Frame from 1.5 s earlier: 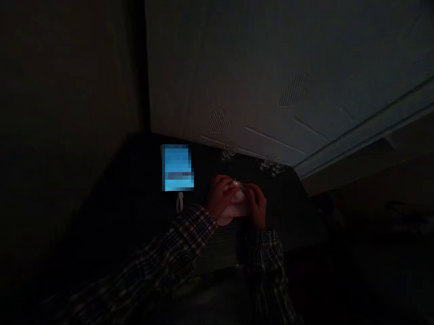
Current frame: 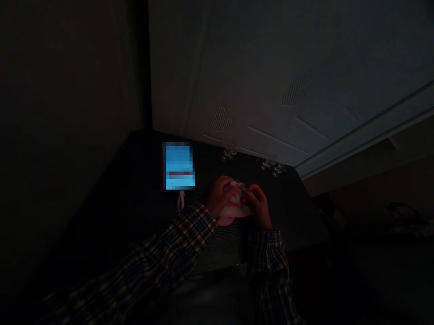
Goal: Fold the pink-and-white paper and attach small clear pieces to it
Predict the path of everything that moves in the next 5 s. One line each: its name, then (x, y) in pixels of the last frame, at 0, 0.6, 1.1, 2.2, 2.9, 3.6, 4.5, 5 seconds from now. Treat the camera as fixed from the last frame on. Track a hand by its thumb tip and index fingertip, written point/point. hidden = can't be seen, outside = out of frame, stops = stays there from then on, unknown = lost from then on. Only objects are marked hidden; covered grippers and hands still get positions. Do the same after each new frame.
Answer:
right hand: (249, 193)/(250, 192) (258, 188)/(252, 185) (262, 187)/(254, 183) (256, 188)/(251, 192) (251, 190)/(249, 185) (250, 190)/(247, 189) (250, 191)/(249, 183) (253, 189)/(245, 188)

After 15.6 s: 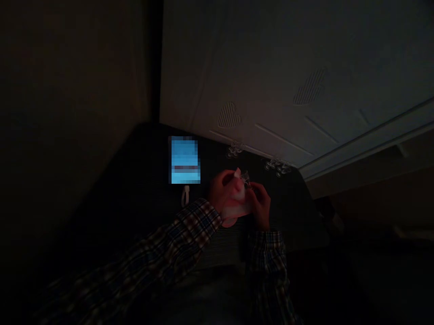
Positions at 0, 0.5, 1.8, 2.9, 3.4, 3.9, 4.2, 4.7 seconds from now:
left hand: (239, 178)/(240, 176) (244, 187)/(245, 181) (236, 177)/(239, 176) (241, 184)/(243, 183) stops
right hand: (252, 192)/(250, 185) (251, 191)/(249, 185) (250, 192)/(248, 187) (255, 190)/(254, 184) (256, 190)/(255, 181) (260, 189)/(253, 192) (259, 190)/(252, 186) (255, 191)/(253, 184)

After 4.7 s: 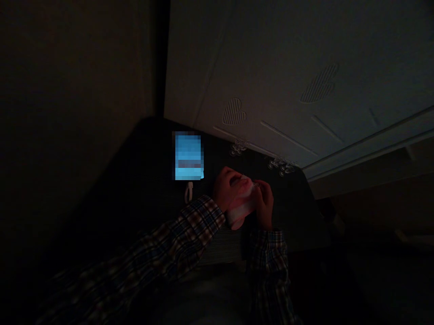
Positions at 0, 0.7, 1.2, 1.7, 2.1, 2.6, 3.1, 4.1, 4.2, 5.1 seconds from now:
left hand: (245, 180)/(244, 179) (245, 179)/(244, 180) (245, 180)/(244, 180) (246, 181)/(244, 180) (241, 179)/(242, 178) (241, 179)/(241, 178) (241, 177)/(241, 177) (248, 188)/(251, 186) (248, 189)/(252, 187) (239, 177)/(239, 176)
right hand: (258, 189)/(256, 182) (260, 189)/(253, 189) (259, 189)/(259, 179) (262, 189)/(255, 183) (256, 189)/(256, 182) (253, 190)/(251, 194) (266, 189)/(261, 189) (251, 190)/(250, 189) (251, 190)/(250, 190) (261, 188)/(257, 192)

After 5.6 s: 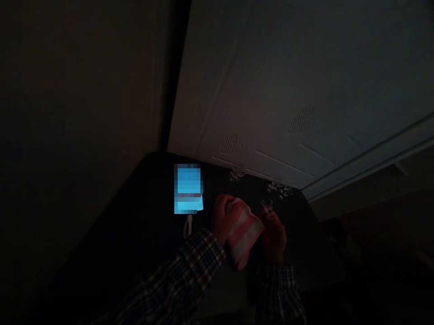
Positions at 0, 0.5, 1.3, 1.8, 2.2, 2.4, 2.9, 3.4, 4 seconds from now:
small clear glass piece: (267, 207) (249, 209) (248, 210) (248, 214) (248, 213) (248, 214) (249, 213) (270, 205) (279, 212)
left hand: (237, 205)/(237, 201) (241, 203)/(241, 205) (241, 206)/(242, 204) (240, 205)/(241, 204) (240, 203)/(241, 204) (235, 201)/(240, 204) (240, 206)/(244, 207) (245, 208)/(246, 208) (245, 211)/(245, 210)
right hand: (274, 219)/(265, 219) (259, 217)/(253, 218) (259, 217)/(253, 213) (257, 218)/(251, 217) (257, 218)/(250, 216) (257, 217)/(251, 216) (260, 216)/(253, 216) (278, 215)/(271, 215) (284, 217)/(277, 215)

